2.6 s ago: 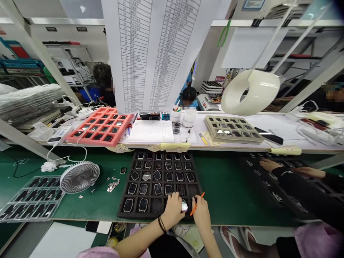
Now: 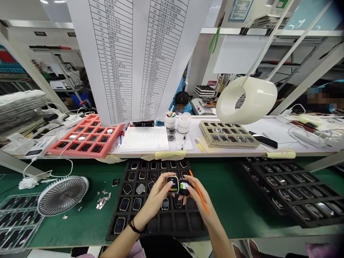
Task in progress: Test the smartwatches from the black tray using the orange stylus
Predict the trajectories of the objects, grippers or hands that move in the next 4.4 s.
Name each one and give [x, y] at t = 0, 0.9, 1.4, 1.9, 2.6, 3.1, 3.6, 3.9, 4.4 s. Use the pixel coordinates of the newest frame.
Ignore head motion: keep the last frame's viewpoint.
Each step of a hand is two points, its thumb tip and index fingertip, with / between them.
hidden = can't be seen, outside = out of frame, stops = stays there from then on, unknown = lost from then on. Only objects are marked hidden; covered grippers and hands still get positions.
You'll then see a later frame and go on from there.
silver smartwatch: [173, 184] [171, 185] [171, 183] [170, 182] [169, 183] [169, 181] [170, 187] [169, 191] [170, 187]
left hand: [172, 181]/[175, 176] [169, 179]/[173, 177] [174, 186]/[173, 175] [174, 186]/[172, 173] [171, 181]/[172, 174] [171, 185]/[170, 171] [170, 180]/[173, 178] [172, 181]/[174, 184] [173, 184]/[174, 179]

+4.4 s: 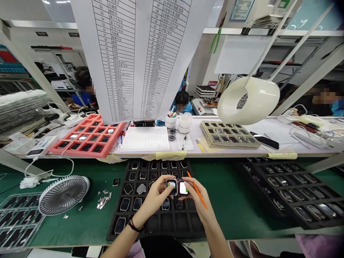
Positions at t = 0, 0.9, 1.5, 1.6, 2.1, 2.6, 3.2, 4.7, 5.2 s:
silver smartwatch: [171, 187] [171, 182] [169, 190] [169, 190] [170, 186] [168, 188] [171, 182] [168, 181] [167, 181]
left hand: [175, 185]/[176, 179] [174, 185]/[172, 174] [172, 182]/[173, 184] [173, 182]/[173, 184] [175, 188]/[173, 179] [174, 182]/[173, 183] [172, 183]/[172, 173] stops
right hand: [186, 183]/[182, 180] [181, 188]/[181, 176] [184, 183]/[183, 183] [184, 183]/[183, 184] [180, 187]/[181, 180] [182, 184]/[181, 184] [179, 188]/[180, 181] [183, 187]/[180, 174] [179, 188]/[180, 174]

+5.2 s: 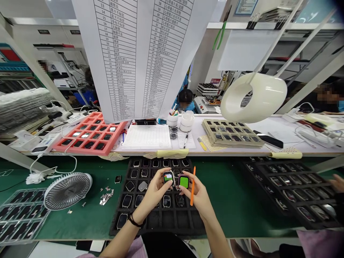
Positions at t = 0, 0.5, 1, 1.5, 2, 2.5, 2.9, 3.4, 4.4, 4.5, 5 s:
orange stylus: [193, 186] [194, 186] [189, 190] [197, 194] [194, 192] [192, 190] [210, 197] [211, 202] [210, 206] stops
silver smartwatch: [169, 178] [172, 182] [175, 188] [178, 191] [178, 192] [178, 192] [174, 185] [173, 186] [174, 188] stops
left hand: [173, 180]/[171, 170] [177, 188]/[174, 170] [173, 191]/[180, 179] [178, 194]/[184, 181] [177, 193]/[185, 181] [178, 194]/[184, 181] [175, 190]/[178, 176] [176, 190]/[177, 175] [174, 192]/[179, 177] stops
right hand: [180, 186]/[182, 172] [184, 182]/[181, 172] [179, 187]/[177, 174] [184, 190]/[178, 179] [182, 193]/[178, 181] [183, 188]/[179, 177] [210, 184]/[193, 190] [210, 190]/[191, 197] [206, 192]/[189, 200] stops

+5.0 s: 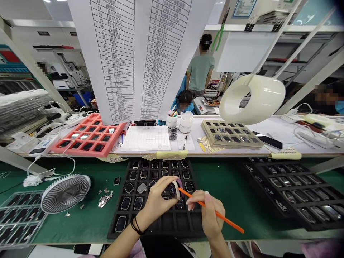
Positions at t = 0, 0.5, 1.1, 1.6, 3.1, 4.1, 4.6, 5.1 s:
orange stylus: [211, 210] [201, 193] [196, 193] [199, 192] [194, 209] stops
silver smartwatch: [174, 190] [176, 189] [180, 189] [171, 182] [156, 215] [155, 225] hidden hidden
purple smartwatch: [179, 186] [182, 188] [187, 187] [186, 189] hidden hidden hidden hidden
left hand: [173, 194]/[179, 179] [177, 193]/[180, 179] [184, 196]/[184, 181] [174, 187]/[170, 174] [158, 220]/[159, 208] [147, 229]/[159, 221] [150, 233]/[163, 231] [152, 237]/[163, 227]
right hand: [205, 195]/[188, 204] [188, 189]/[191, 194] [183, 188]/[194, 194] [189, 184]/[195, 192] [189, 208]/[188, 196] [189, 209]/[188, 210] stops

